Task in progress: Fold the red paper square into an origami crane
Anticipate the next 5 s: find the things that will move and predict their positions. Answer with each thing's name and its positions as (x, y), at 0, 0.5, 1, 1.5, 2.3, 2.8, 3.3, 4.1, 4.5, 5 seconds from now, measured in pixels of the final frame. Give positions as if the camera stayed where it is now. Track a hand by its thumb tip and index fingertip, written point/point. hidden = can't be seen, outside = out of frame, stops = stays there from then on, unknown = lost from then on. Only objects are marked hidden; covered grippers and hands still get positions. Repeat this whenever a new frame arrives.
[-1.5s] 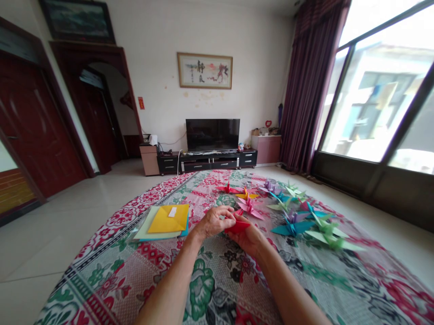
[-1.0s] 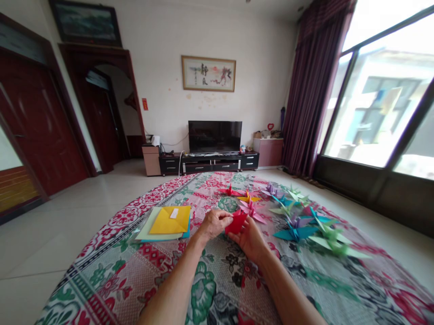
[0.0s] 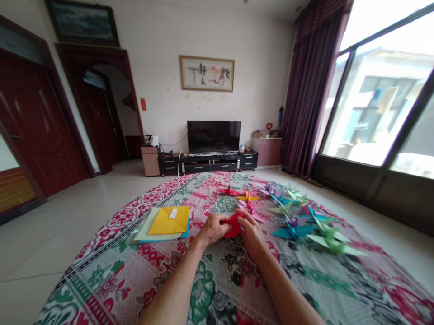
red origami paper: (233, 227) (232, 227) (231, 219) (228, 227) (229, 234) (229, 235) (230, 234) (228, 234) (223, 225) (224, 228)
left hand: (230, 227)/(236, 226) (228, 227)/(235, 225) (228, 220)/(232, 218) (229, 216)/(230, 216) (228, 217)/(229, 216) (229, 216)/(230, 215) (228, 216)/(231, 217) (227, 214)/(228, 217) (220, 208)/(222, 209) (225, 213)/(225, 219)
right hand: (238, 217)/(236, 209) (237, 216)/(237, 211) (232, 220)/(233, 218) (231, 225)/(229, 222) (230, 221)/(230, 220) (229, 221)/(228, 219) (230, 220)/(227, 221) (229, 222)/(227, 220) (226, 225)/(223, 224) (226, 223)/(224, 224)

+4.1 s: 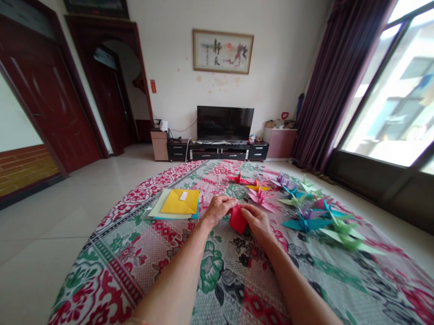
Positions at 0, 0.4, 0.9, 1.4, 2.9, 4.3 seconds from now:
red origami paper: (238, 219) (233, 211) (234, 214) (234, 215) (237, 211) (239, 209)
left hand: (238, 201)/(238, 204) (231, 195)/(233, 196) (237, 200)/(236, 205) (231, 197)/(231, 202) (236, 211)/(240, 203) (239, 205)/(233, 193)

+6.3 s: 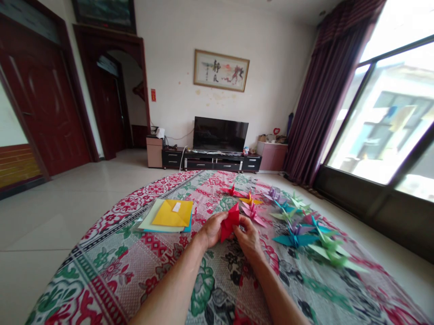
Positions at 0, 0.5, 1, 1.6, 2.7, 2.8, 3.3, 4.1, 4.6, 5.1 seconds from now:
red origami paper: (230, 222) (230, 222) (232, 221) (232, 222) (239, 221) (239, 221) (239, 222) (236, 224) (237, 222) (234, 225)
left hand: (230, 213)/(236, 216) (232, 215)/(236, 216) (230, 216)/(232, 219) (232, 217)/(236, 218) (238, 224)/(240, 219) (237, 223)/(239, 220) (236, 219)/(236, 219) (234, 219)/(234, 221) (236, 221)/(235, 219) (225, 225)/(229, 221)
right hand: (234, 224)/(234, 219) (233, 225)/(232, 220) (237, 223)/(233, 219) (237, 221)/(235, 218) (242, 217)/(241, 212) (243, 217)/(241, 213) (240, 219)/(239, 217) (242, 217)/(238, 222) (237, 220)/(235, 217) (241, 223)/(248, 212)

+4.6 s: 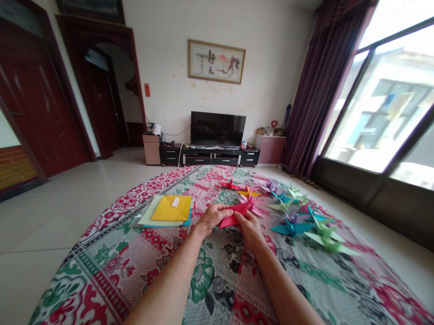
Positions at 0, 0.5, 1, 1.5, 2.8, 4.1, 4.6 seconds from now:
red origami paper: (235, 214) (233, 217) (227, 221) stops
left hand: (234, 213)/(233, 211) (224, 217)/(228, 214) (223, 217)/(226, 218) (223, 223)/(229, 224) (223, 223)/(228, 225) (222, 220)/(223, 225) (221, 221)/(222, 225)
right hand: (235, 212)/(233, 210) (239, 215)/(246, 204) (233, 223)/(226, 222) (232, 225)/(227, 223) (232, 225)/(227, 224) (232, 221)/(229, 225) (233, 221)/(231, 226)

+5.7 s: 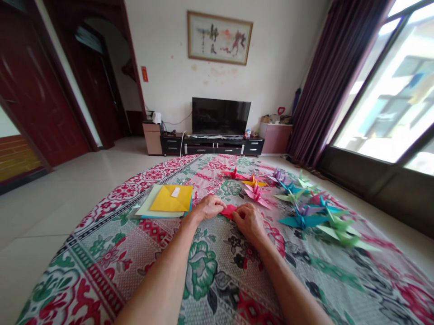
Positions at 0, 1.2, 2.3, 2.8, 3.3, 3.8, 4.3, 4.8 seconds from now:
left hand: (222, 208)/(226, 210) (229, 213)/(226, 213) stops

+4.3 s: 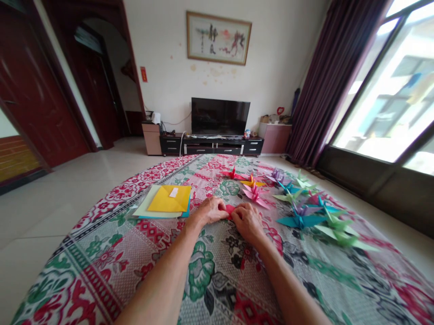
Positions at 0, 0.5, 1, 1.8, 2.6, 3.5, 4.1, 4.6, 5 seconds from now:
red origami paper: (229, 211) (230, 212) (230, 211) (230, 211) (229, 212) (230, 213) (228, 214) (236, 199) (231, 202)
left hand: (228, 216)/(225, 214) (226, 213)/(226, 215) (224, 212)/(224, 216) (225, 213)/(227, 214) (219, 212)/(226, 212) (223, 212)/(226, 213) (217, 207)/(225, 205) (233, 202)/(233, 206) (228, 202)/(231, 201)
right hand: (233, 212)/(232, 217) (234, 211)/(232, 218) (234, 212)/(232, 217) (233, 212)/(234, 216) (238, 213)/(237, 216) (236, 213)/(237, 215) (237, 212)/(235, 204) (243, 200)/(245, 194) (236, 203)/(236, 194)

